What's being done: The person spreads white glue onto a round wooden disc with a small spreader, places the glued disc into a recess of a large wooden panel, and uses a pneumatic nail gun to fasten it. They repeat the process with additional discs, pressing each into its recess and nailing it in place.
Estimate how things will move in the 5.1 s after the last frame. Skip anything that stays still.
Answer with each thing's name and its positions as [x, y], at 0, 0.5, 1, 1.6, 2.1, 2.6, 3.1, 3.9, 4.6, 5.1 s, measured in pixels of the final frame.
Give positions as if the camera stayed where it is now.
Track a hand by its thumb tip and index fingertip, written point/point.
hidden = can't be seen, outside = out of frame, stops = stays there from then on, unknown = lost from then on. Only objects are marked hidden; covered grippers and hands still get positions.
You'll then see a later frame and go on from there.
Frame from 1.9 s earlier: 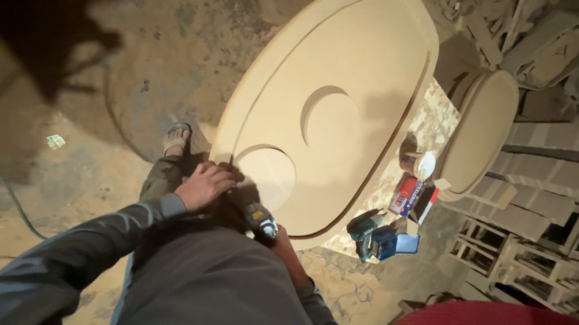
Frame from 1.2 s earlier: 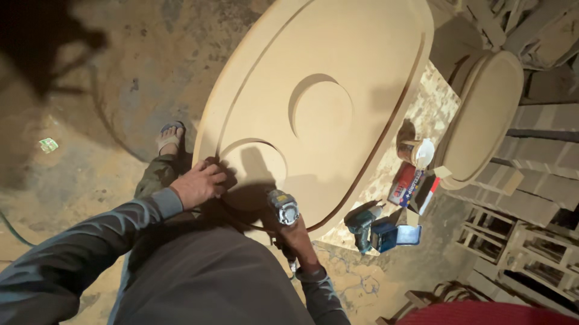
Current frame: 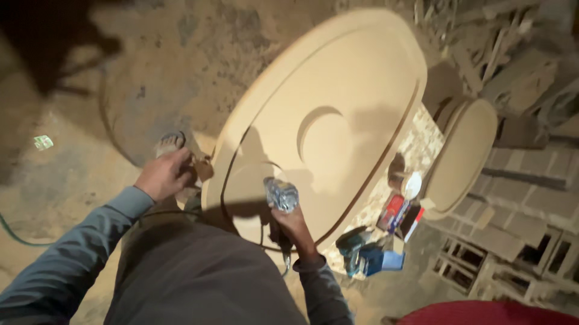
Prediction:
blue pneumatic nail gun: [281, 200] [263, 208] [267, 228] [291, 216] [290, 212] [265, 158] [272, 143] stops
small wooden spacer block: [196, 160] [197, 160] hidden hidden hidden hidden [254, 213] hidden hidden hidden
left hand: [190, 174]/[187, 160] [190, 172]/[187, 159] [196, 175]/[192, 165] [207, 190]/[201, 178] [214, 203]/[207, 195] [207, 223]/[198, 214] [244, 210]/[244, 204] [282, 171]/[272, 170] [309, 150]/[287, 139] [332, 168]/[327, 147]
right hand: [270, 210]/[271, 204] [255, 222]/[255, 213] [253, 237]/[254, 229] [280, 222]/[279, 218] [282, 211]/[281, 210] [282, 144]/[274, 142] [273, 187]/[275, 175] [302, 244]/[301, 236] [311, 167]/[330, 149] [341, 151]/[341, 148]

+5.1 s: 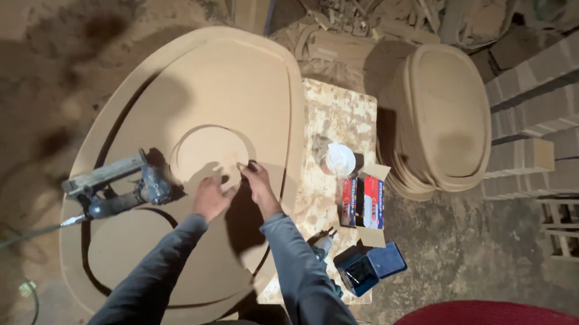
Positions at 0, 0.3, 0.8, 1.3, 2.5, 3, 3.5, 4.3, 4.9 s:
round wooden disc: [212, 157] [217, 168] [237, 207] [240, 223] [274, 204] [268, 204] [273, 216] [277, 230] [260, 230]
small flat glue spreader: [339, 170] [339, 170] [336, 160] [350, 161] [348, 178] [285, 235] [302, 218] [289, 206] [293, 266]
left hand: [233, 186]/[219, 167] [224, 191]/[215, 187] [219, 233]/[220, 242] [218, 242]/[221, 250] [245, 209]/[247, 224] [234, 210]/[247, 214] [247, 217]/[249, 228] [253, 228]/[252, 241] [225, 225]/[229, 241]
right hand: [241, 164]/[244, 161] [236, 196]/[239, 190] [332, 167]/[340, 161] [356, 162]/[357, 161] [349, 179]/[346, 174] [303, 261]/[286, 243] [339, 237]/[327, 225] [312, 211]/[306, 201] [333, 274]/[307, 266]

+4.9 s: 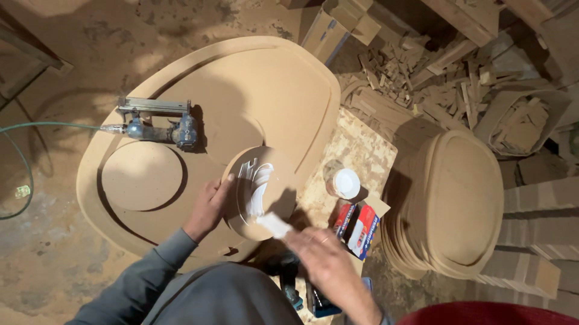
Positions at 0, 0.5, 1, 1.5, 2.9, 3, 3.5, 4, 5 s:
round wooden disc: [259, 193] [263, 208] [257, 189] [258, 186] [240, 182] [246, 181] [264, 180] [264, 175] [257, 172]
small flat glue spreader: [276, 226] [292, 186] [300, 220] [276, 213] [345, 191] [349, 190] [311, 179] [318, 174] [266, 209]
left hand: [231, 179]/[227, 198] [233, 185]/[225, 205] [218, 180]/[222, 192] [228, 187]/[229, 193] [211, 186]/[215, 200] [218, 187]/[223, 191] [233, 182]/[240, 199] [232, 185]/[234, 200] [224, 187]/[231, 199]
right hand: [307, 251]/[288, 231] [322, 218]/[306, 200] [310, 259]/[302, 238] [279, 252]/[273, 232] [349, 195]/[350, 192] [357, 198]/[359, 195] [315, 212]/[312, 196] [327, 205]/[324, 191] [286, 235]/[284, 223]

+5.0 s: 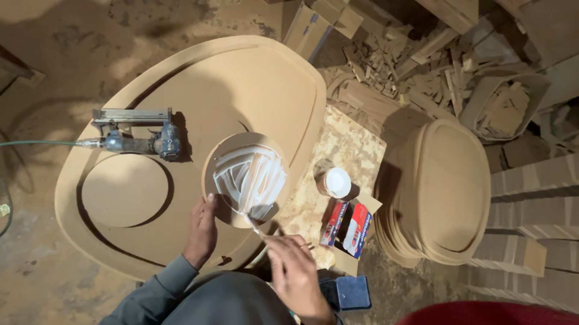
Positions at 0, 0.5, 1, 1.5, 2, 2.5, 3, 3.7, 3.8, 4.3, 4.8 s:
round wooden disc: [245, 180] [252, 186] [249, 194] [237, 202] [239, 208] [243, 184] [182, 196] [231, 213] [243, 244] [231, 232] [221, 217]
small flat glue spreader: [254, 227] [248, 196] [232, 207] [255, 253] [282, 203] [257, 240] [333, 195] stops
left hand: [212, 197]/[221, 209] [223, 205]/[231, 199] [215, 202]/[227, 210] [191, 191]/[201, 209] [191, 195]/[204, 218] [199, 189]/[216, 201] [131, 206]/[157, 211] [197, 229]/[194, 209] [205, 251]/[215, 225] [196, 238]/[200, 194] [186, 220]/[186, 205]
right hand: [278, 246]/[275, 234] [262, 214]/[258, 200] [258, 232]/[242, 216] [287, 271]/[272, 258] [311, 223]/[293, 217] [279, 257]/[279, 247] [335, 198]/[337, 195] [281, 219]/[268, 224] [268, 228]/[253, 232] [273, 219]/[267, 215] [257, 204]/[258, 194]

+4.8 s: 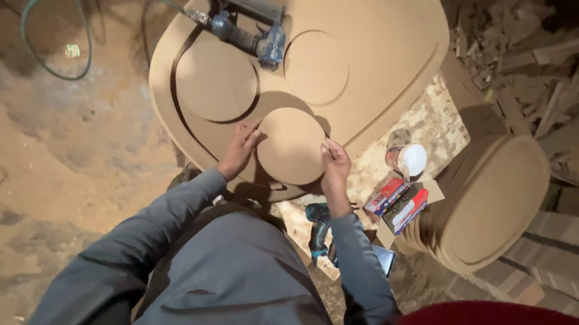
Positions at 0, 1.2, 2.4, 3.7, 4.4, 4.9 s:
round wooden disc: [291, 146] [274, 148] [275, 148] [270, 149] stops
left hand: [259, 136]/[261, 120] [250, 133]/[248, 121] [244, 135]/[249, 124] [233, 169]/[227, 174] [208, 120]/[199, 117] [235, 58]/[235, 37]
right hand: [324, 147]/[327, 138] [299, 163]/[306, 148] [298, 166]/[305, 148] [320, 151]/[326, 142] [332, 167]/[330, 172] [268, 178]/[262, 178]

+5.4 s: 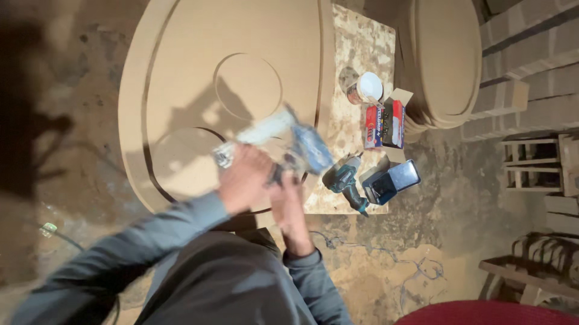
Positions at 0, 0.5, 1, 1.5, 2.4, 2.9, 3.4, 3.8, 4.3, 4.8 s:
blue pneumatic nail gun: [276, 149] [389, 192] [325, 178] [323, 176] [307, 150] [289, 152] [278, 162] [273, 168] [273, 187] [281, 203]
left hand: [272, 188]/[263, 168] [259, 162]/[250, 151] [251, 159]/[248, 154] [248, 155]/[249, 150] [253, 154]/[254, 149] [259, 144]/[256, 144] [263, 142]/[261, 141] [261, 142]/[262, 138] [254, 149]/[255, 146] [251, 151]/[253, 150]
right hand: [290, 173]/[277, 164] [384, 197]/[379, 191] [323, 188]/[326, 191] [323, 184]/[329, 189] [306, 156]/[314, 161] [292, 158]/[299, 161] [282, 170]/[288, 171] [281, 179]/[284, 180] [281, 200]/[284, 203] [285, 216]/[284, 213]

